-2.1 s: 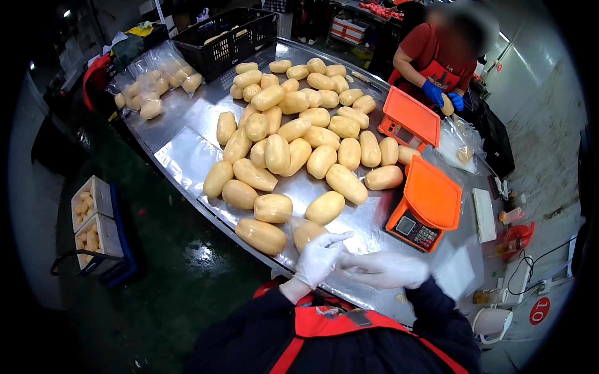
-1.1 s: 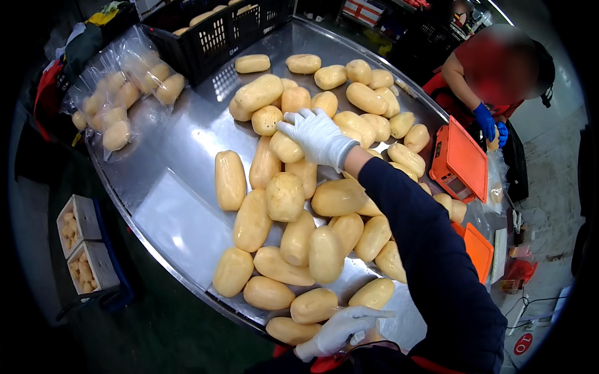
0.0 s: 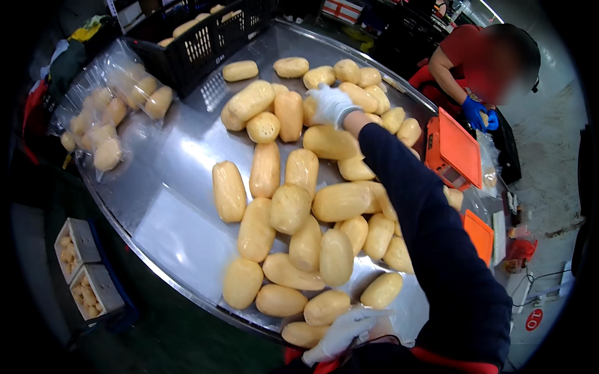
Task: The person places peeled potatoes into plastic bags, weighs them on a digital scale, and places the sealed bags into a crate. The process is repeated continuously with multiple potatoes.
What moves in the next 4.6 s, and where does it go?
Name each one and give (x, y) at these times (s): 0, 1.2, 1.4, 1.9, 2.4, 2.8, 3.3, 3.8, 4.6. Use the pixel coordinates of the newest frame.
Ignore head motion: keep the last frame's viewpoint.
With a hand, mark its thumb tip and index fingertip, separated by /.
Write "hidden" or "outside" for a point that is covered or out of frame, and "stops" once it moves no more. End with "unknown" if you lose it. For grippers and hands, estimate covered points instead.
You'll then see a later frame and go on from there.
clear plastic bag with potato: (376, 325) (359, 319) (357, 317) (361, 319) (364, 322) (366, 324) (386, 338) (393, 340) (390, 335)
small peeled potato: (241, 70) (241, 70) (241, 70) (235, 72) (270, 65) (417, 98) (461, 315) (406, 351) (392, 337)
left hand: (372, 321)/(386, 312) (403, 320)/(413, 310) (406, 322)/(411, 317) (387, 319)/(393, 321) (382, 321)/(389, 321) (400, 341)/(405, 336) (403, 345)/(411, 336) (405, 343)/(413, 332) (412, 347)/(418, 334)
right hand: (314, 117)/(311, 99) (347, 129)/(344, 91) (335, 95)/(334, 78) (246, 74)/(232, 60) (270, 71)/(273, 49) (431, 116)/(410, 92) (462, 320)/(464, 304) (423, 345)/(406, 344) (402, 347)/(392, 337)

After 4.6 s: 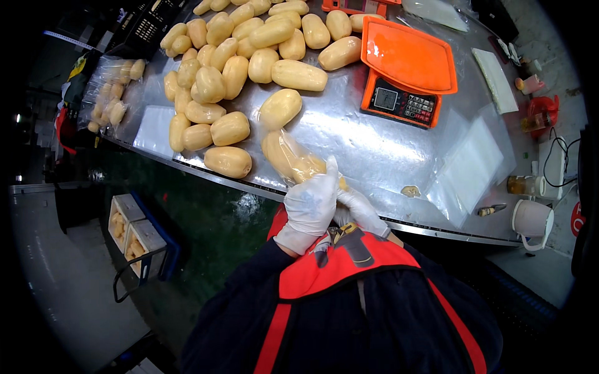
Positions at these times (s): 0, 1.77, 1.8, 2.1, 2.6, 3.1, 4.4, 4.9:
clear plastic bag with potato: (292, 157) (398, 235) (410, 251) (410, 358) (373, 325) hidden hidden hidden
clear plastic bag: hidden hidden hidden hidden hidden (462, 177) (393, 110) (268, 92)
left hand: (333, 181)/(334, 160) (407, 221)/(425, 199) (422, 237)/(437, 214) (441, 253)/(446, 244) (421, 264)/(426, 263) (406, 230)/(413, 221) (368, 164)/(372, 166) (265, 135)/(269, 135)
right hand: (328, 186)/(322, 176) (394, 247)/(402, 238) (404, 265)/(411, 258) (408, 369)/(406, 369) (365, 337)/(365, 336) (463, 197)/(472, 190) (375, 151)/(378, 155) (266, 151)/(261, 142)

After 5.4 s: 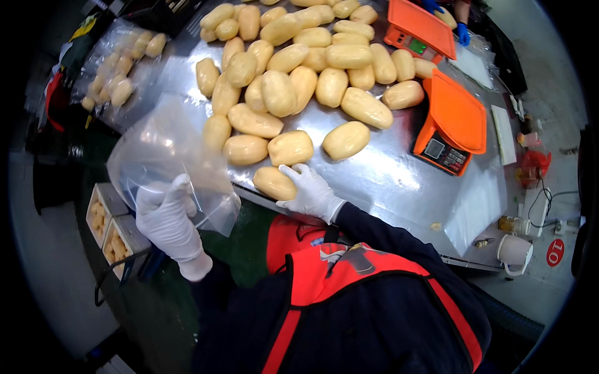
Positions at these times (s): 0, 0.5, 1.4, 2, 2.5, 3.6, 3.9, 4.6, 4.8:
clear plastic bag: (173, 164) (334, 180) (391, 167) (397, 185) (398, 182) (406, 147) (389, 167) (415, 170) (416, 172)
large peeled potato: (275, 183) (466, 110) (470, 120) (468, 118) (474, 116) (432, 216) (431, 209) (419, 195) (426, 201)
left hand: (172, 174)/(177, 187) (325, 178)/(318, 184) (394, 212)/(393, 199) (388, 208)/(401, 188) (394, 210)/(403, 188) (422, 188)/(420, 166) (414, 206)/(416, 181) (433, 218)/(443, 189) (419, 216)/(427, 185)
right hand: (283, 202)/(288, 166) (457, 117)/(472, 115) (404, 200)/(403, 196) (459, 110)/(465, 100) (476, 114)/(480, 104) (433, 229)/(435, 214) (448, 211)/(429, 208) (428, 217)/(430, 202) (440, 209)/(426, 203)

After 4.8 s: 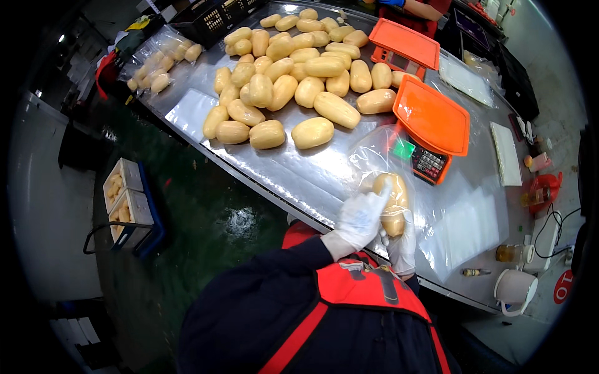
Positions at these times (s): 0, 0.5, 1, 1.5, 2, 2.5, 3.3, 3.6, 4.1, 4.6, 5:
clear plastic bag: (384, 173) (365, 165) (349, 170) (326, 172) (292, 178) (281, 168) (266, 143) (262, 140) (256, 136) (252, 139) (257, 136)
large peeled potato: (391, 202) (373, 181) (354, 176) (328, 174) (294, 176) (285, 167) (261, 141) (260, 140) (255, 137) stops
peeled potato: (325, 66) (325, 66) (325, 66) (325, 66) (325, 66) (325, 66) (324, 70) (338, 84) (352, 92) stops
large peeled potato: (260, 91) (260, 91) (260, 91) (260, 91) (260, 91) (260, 91) (260, 91) (260, 91) (260, 91) (284, 107) (293, 115)
left hand: (377, 212)/(384, 177) (372, 204)/(379, 172) (370, 208)/(382, 186) (354, 214)/(364, 195) (331, 195)/(332, 187) (316, 183)/(319, 176) (264, 138)/(272, 133) (258, 136)/(268, 134) (256, 131)/(267, 129) stops
right hand: (404, 211)/(393, 206) (385, 196)/(379, 186) (371, 194)/(362, 188) (351, 196)/(337, 191) (319, 191)/(316, 188) (301, 194)/(300, 186) (334, 78)/(324, 58) (346, 99)/(351, 72) (271, 92)/(287, 68) (282, 117)/(284, 94) (293, 106)/(300, 105)

